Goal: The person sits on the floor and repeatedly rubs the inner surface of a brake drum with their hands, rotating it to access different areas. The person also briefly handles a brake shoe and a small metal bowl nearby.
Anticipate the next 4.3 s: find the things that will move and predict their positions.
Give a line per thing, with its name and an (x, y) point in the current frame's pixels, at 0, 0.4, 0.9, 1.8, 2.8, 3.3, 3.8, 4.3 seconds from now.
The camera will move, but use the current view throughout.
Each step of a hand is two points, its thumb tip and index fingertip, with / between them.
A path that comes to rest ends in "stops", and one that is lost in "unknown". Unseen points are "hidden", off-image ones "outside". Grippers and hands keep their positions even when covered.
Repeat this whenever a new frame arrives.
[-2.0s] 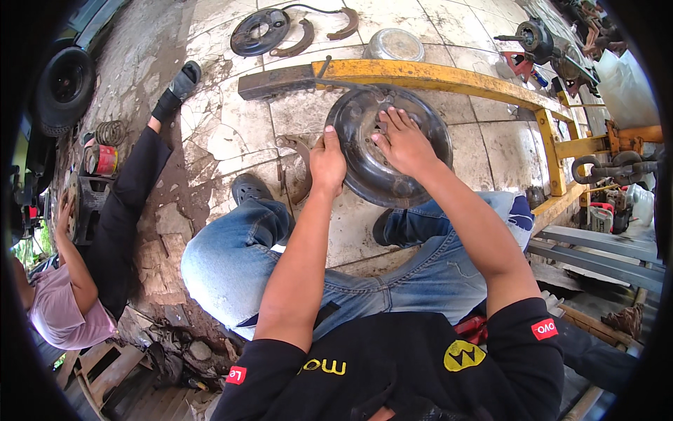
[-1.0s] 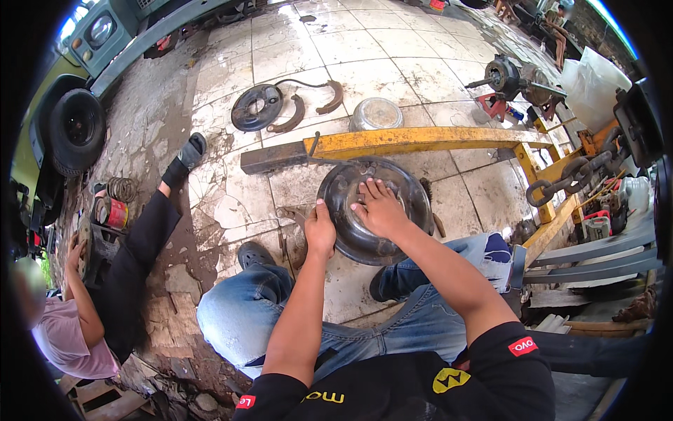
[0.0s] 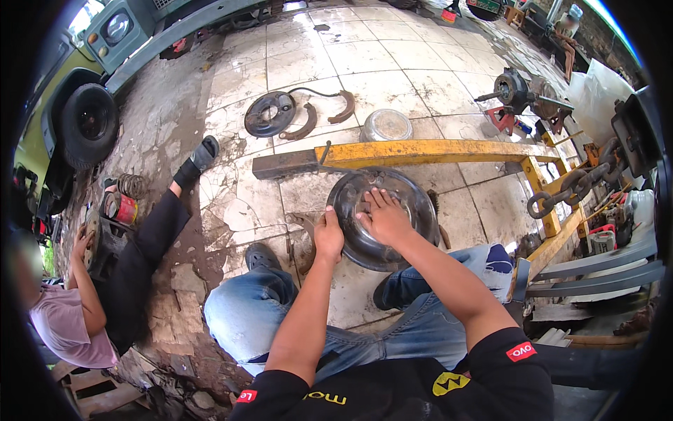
right hand: (358, 211)/(370, 190) (360, 209)/(372, 189) (357, 213)/(368, 192) (363, 218)/(374, 196) (371, 196)/(374, 187) (370, 246)/(371, 221) (363, 246)/(364, 219) (358, 228)/(358, 208)

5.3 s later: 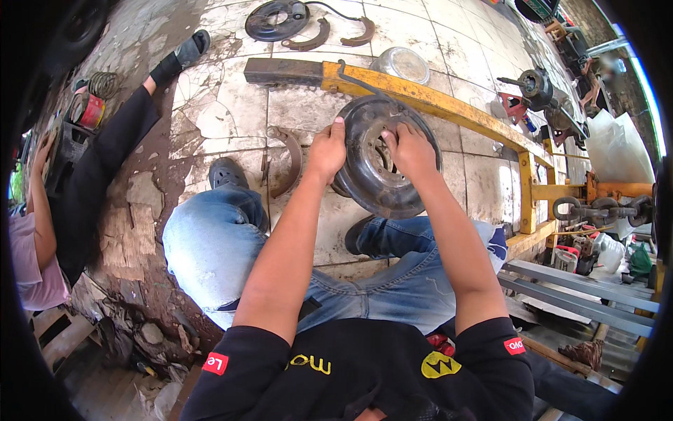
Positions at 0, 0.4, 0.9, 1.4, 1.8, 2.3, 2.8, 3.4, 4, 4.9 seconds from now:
right hand: (390, 134)/(399, 130) (409, 150)/(400, 124) (401, 147)/(395, 126) (394, 150)/(384, 123) (402, 139)/(398, 116) (393, 152)/(384, 122) (394, 151)/(385, 121) (396, 143)/(383, 118) stops

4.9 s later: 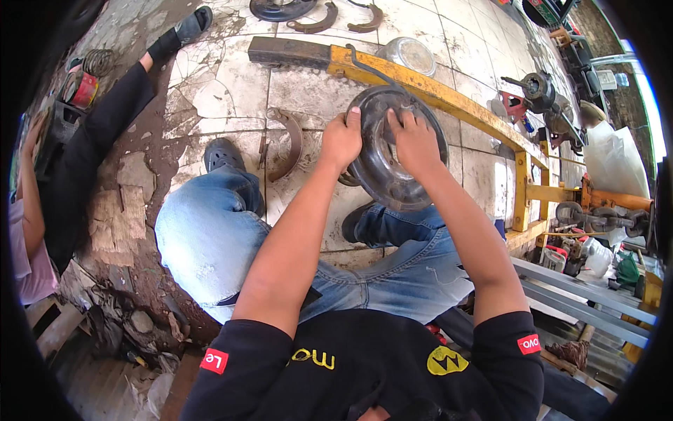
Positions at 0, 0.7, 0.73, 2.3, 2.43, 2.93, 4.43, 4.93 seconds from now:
right hand: (403, 136)/(394, 112) (394, 162)/(392, 125) (391, 163)/(388, 126) (382, 155)/(371, 138) (382, 165)/(371, 149) (376, 167)/(369, 143) (380, 133)/(385, 116) (385, 138)/(385, 118)

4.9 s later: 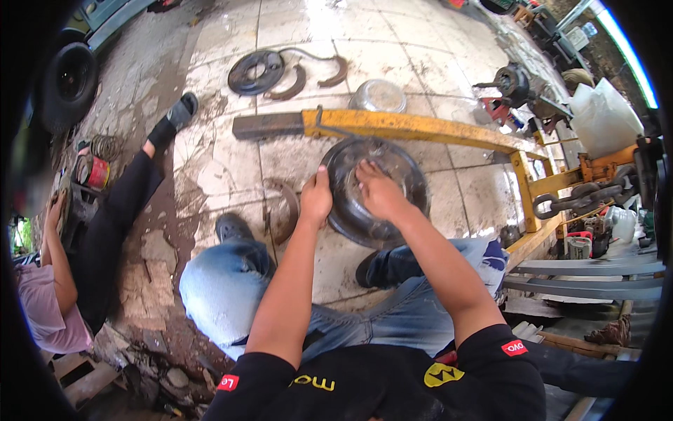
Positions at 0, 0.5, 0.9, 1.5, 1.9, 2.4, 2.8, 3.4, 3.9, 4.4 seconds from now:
right hand: (364, 183)/(360, 165) (357, 180)/(354, 164) (364, 174)/(363, 162) (360, 178)/(359, 162) (365, 214)/(351, 198) (379, 219)/(367, 198) (391, 207)/(394, 186) (389, 177)/(395, 162) (363, 218)/(373, 195) unknown

